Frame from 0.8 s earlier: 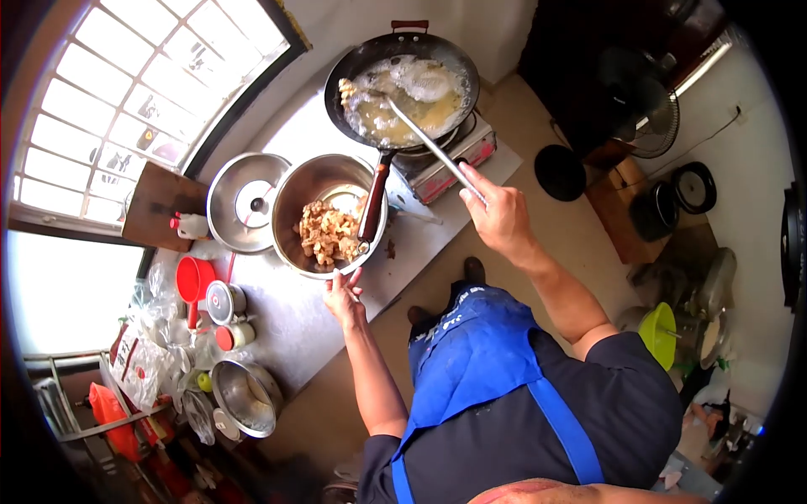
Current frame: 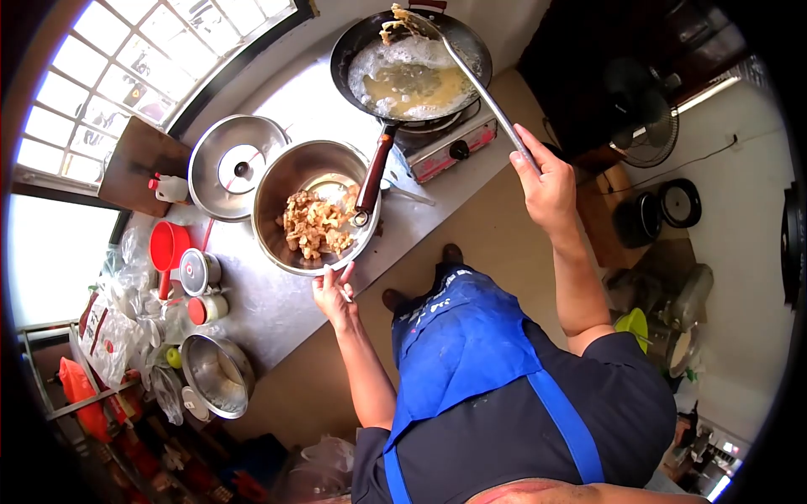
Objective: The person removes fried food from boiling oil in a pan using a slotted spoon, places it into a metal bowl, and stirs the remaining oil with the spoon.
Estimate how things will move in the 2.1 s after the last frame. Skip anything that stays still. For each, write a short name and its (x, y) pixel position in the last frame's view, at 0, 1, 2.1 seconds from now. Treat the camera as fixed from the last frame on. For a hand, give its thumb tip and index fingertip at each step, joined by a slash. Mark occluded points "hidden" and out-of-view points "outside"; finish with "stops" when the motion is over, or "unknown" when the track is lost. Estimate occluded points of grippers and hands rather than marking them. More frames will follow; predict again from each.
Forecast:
metal slotted spoon: (477, 83) (462, 89) (457, 79)
small clump of fried food: (397, 24) (382, 35) (379, 30)
right hand: (516, 152)/(519, 128) (505, 153)/(508, 129) (502, 140)/(505, 118)

